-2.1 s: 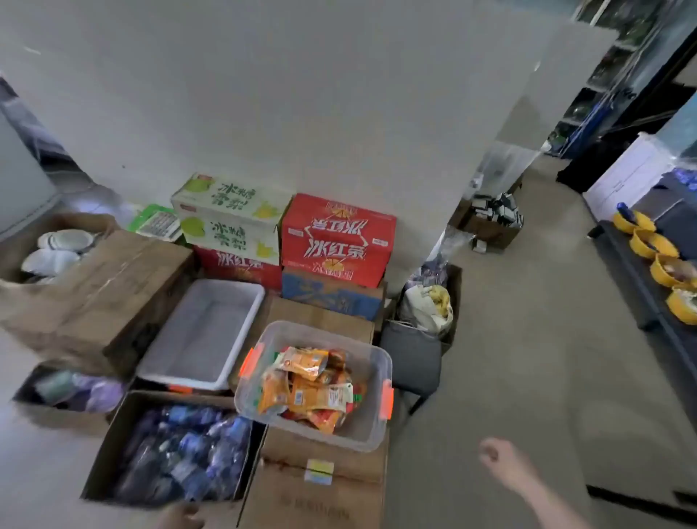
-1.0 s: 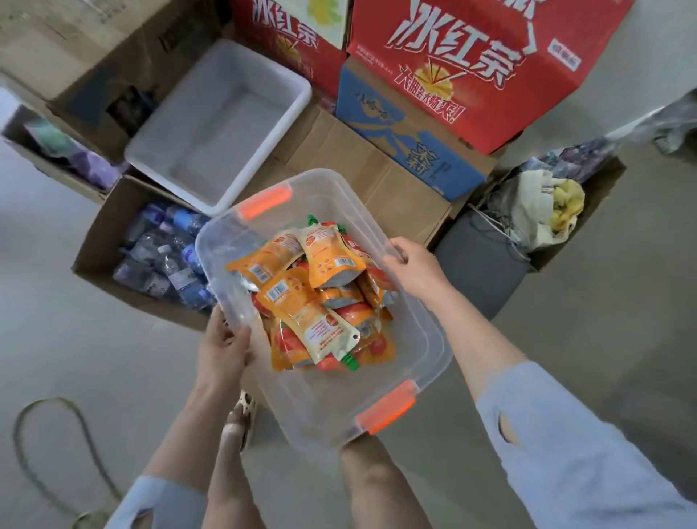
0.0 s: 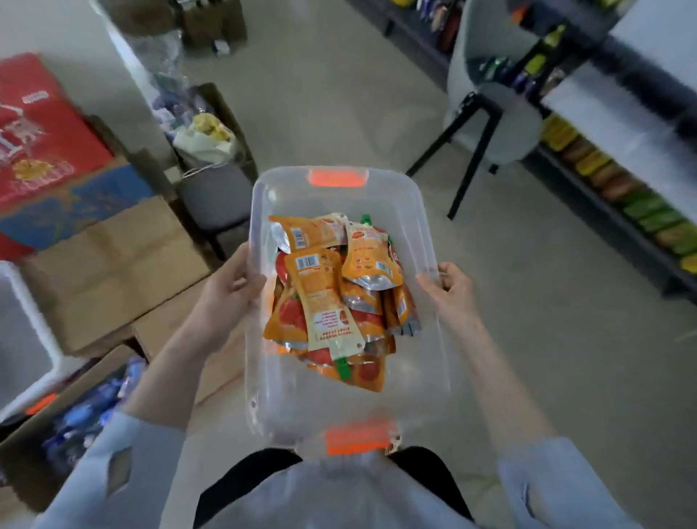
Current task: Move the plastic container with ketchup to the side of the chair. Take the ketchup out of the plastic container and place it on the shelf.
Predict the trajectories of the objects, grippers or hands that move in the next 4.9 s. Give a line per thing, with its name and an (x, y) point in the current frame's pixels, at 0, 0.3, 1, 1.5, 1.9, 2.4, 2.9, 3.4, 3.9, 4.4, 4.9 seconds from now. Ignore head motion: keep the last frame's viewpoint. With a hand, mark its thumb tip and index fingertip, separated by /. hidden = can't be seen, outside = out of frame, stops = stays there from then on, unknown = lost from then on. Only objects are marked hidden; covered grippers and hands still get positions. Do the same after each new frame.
clear plastic container with orange latches: (346, 308) (539, 339) outside outside outside (675, 50) (568, 53) (538, 65) stops
ketchup pouch with green cap: (369, 256) (576, 298) outside outside outside (664, 30) (554, 39) (527, 53) (517, 62) (551, 46) outside
ketchup pouch with green cap: (308, 232) (524, 263) outside outside outside (641, 32) (535, 45) (509, 61) (491, 78) (514, 41) outside
ketchup pouch with green cap: (323, 303) (496, 326) outside outside outside (635, 79) (544, 86) (522, 99) (527, 103) (527, 103) hidden
left hand: (267, 276)/(277, 247) (465, 285)/(471, 263) outside outside outside (639, 64)/(626, 50) (545, 72)/(527, 67) (522, 85)/(502, 85) (501, 77)/(485, 77) (522, 43)/(510, 38) outside
right hand: (415, 273)/(422, 273) (607, 322)/(607, 321) outside outside outside (675, 34)/(675, 33) (570, 40)/(571, 39) (543, 54)/(535, 41) (527, 73)/(511, 61) (552, 53)/(549, 48) outside

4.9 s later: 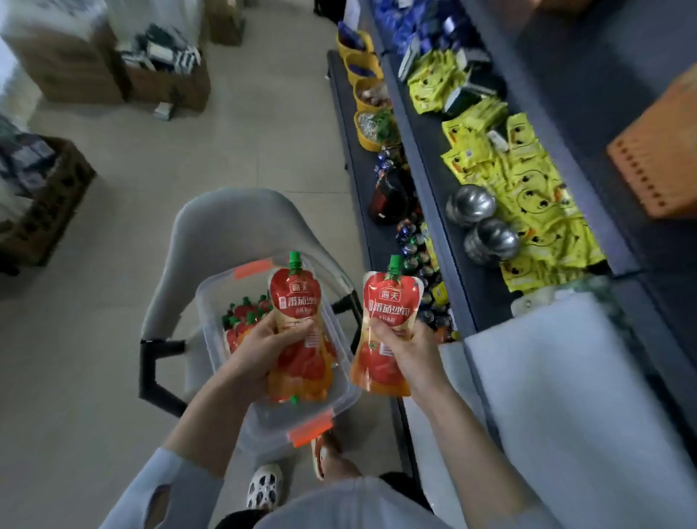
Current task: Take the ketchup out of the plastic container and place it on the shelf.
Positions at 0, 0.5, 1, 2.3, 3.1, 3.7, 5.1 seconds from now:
ketchup pouch with green cap: (387, 330) (609, 430) outside outside stops
ketchup pouch with green cap: (298, 333) (490, 385) outside outside outside outside outside
left hand: (313, 329)/(308, 319) (522, 410)/(517, 378) outside outside outside outside (268, 373)/(288, 348)
right hand: (371, 322)/(377, 320) outside outside outside outside outside (286, 342)/(294, 309)

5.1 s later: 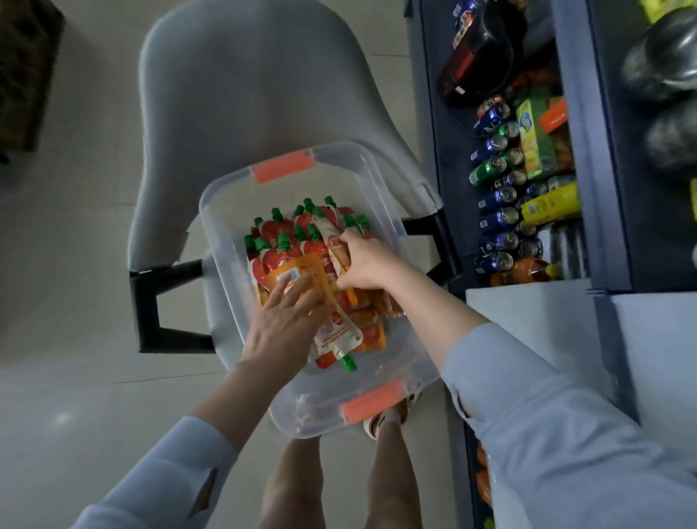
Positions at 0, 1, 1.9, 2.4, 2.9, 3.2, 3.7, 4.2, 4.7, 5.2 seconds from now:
ketchup pouch with green cap: (340, 256) (643, 358) hidden hidden hidden hidden hidden hidden hidden hidden
ketchup pouch with green cap: (316, 309) (352, 328) outside hidden hidden hidden hidden hidden hidden hidden
left hand: (312, 329)/(340, 294) (388, 370)/(369, 358) unknown
right hand: (337, 285)/(345, 234) (644, 328)/(648, 325) unknown

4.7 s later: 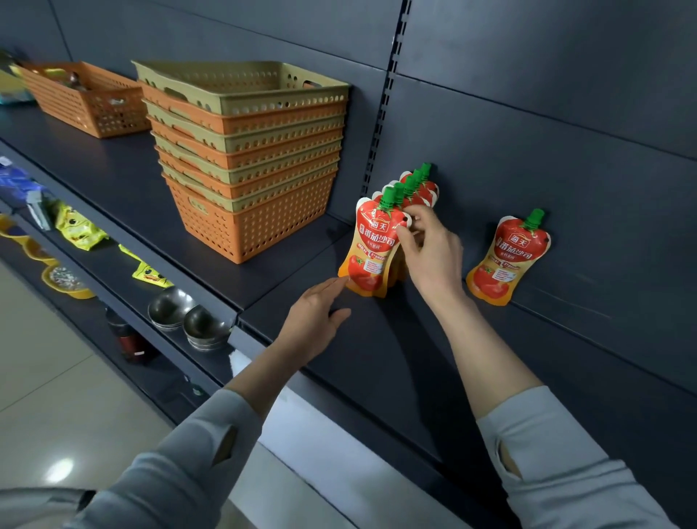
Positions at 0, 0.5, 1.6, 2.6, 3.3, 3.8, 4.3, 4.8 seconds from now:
ketchup pouch with green cap: hidden hidden outside outside (375, 426) (468, 279) (458, 243) (465, 226)
ketchup pouch with green cap: hidden hidden outside outside (254, 406) (369, 309) (384, 303) (417, 313)
left hand: (348, 310)/(347, 273) (124, 501)/(137, 465) outside outside (255, 403)/(257, 389) (378, 306)/(370, 289) (389, 298)/(385, 285) (422, 310)/(414, 294)
right hand: (399, 226)/(406, 210) (270, 426)/(268, 412) outside outside (384, 376)/(391, 374) (478, 252)/(484, 253) (488, 220)/(488, 216) (443, 263)/(437, 266)

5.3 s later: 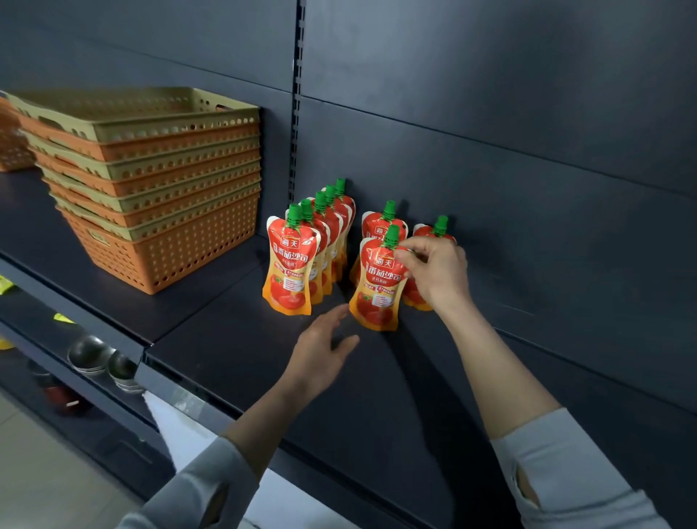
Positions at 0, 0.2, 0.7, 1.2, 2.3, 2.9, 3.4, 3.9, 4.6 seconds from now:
ketchup pouch with green cap: (380, 282) (374, 270) (375, 260) (379, 247) stops
left hand: (356, 336)/(345, 300) (364, 329)/(353, 292) (367, 312)/(354, 275) (348, 319)/(348, 289) outside outside outside outside outside
right hand: (396, 250)/(396, 247) (392, 237)/(393, 232) (394, 229)/(396, 219) (399, 251)/(407, 229) outside outside outside outside outside

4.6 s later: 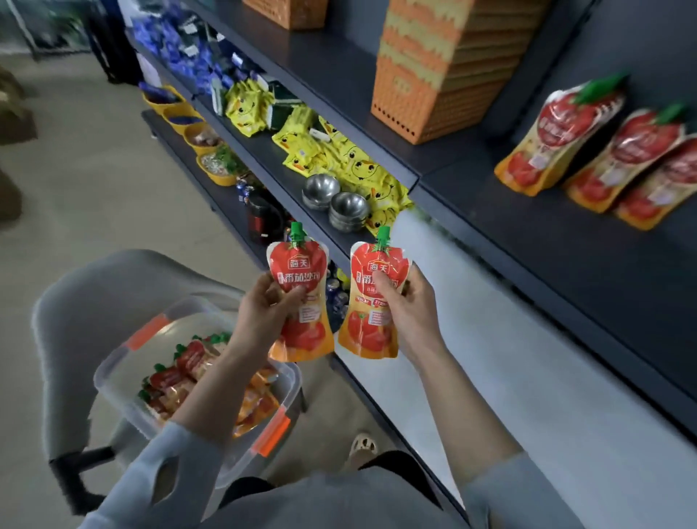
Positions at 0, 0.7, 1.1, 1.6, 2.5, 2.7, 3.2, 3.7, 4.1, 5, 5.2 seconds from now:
ketchup pouch with green cap: (374, 299) (625, 184) (627, 173) (622, 167) (639, 152) (639, 152) (639, 152) (639, 152) hidden hidden hidden
ketchup pouch with green cap: (300, 300) (494, 179) (520, 169) (532, 176) (614, 190) (608, 180) (606, 173) (611, 176) (611, 176) hidden hidden
left hand: (302, 289)/(295, 276) (516, 165)/(503, 154) (546, 154)/(532, 143) (559, 160)/(544, 150) (565, 222)/(567, 202) (569, 224)/(573, 197) (568, 222)/(572, 188) (545, 217)/(557, 192) (348, 286)/(358, 271) (199, 379)/(187, 368) (191, 372)/(157, 365)
right hand: (372, 271)/(378, 268) (640, 159)/(644, 155) (641, 155)/(652, 153) (639, 149)/(648, 150) (670, 157)/(667, 159) (660, 148)/(657, 149) (656, 141)/(659, 137) (639, 190)/(657, 177) (436, 288)/(427, 284) (237, 383)/(239, 378) (242, 393)/(232, 355)

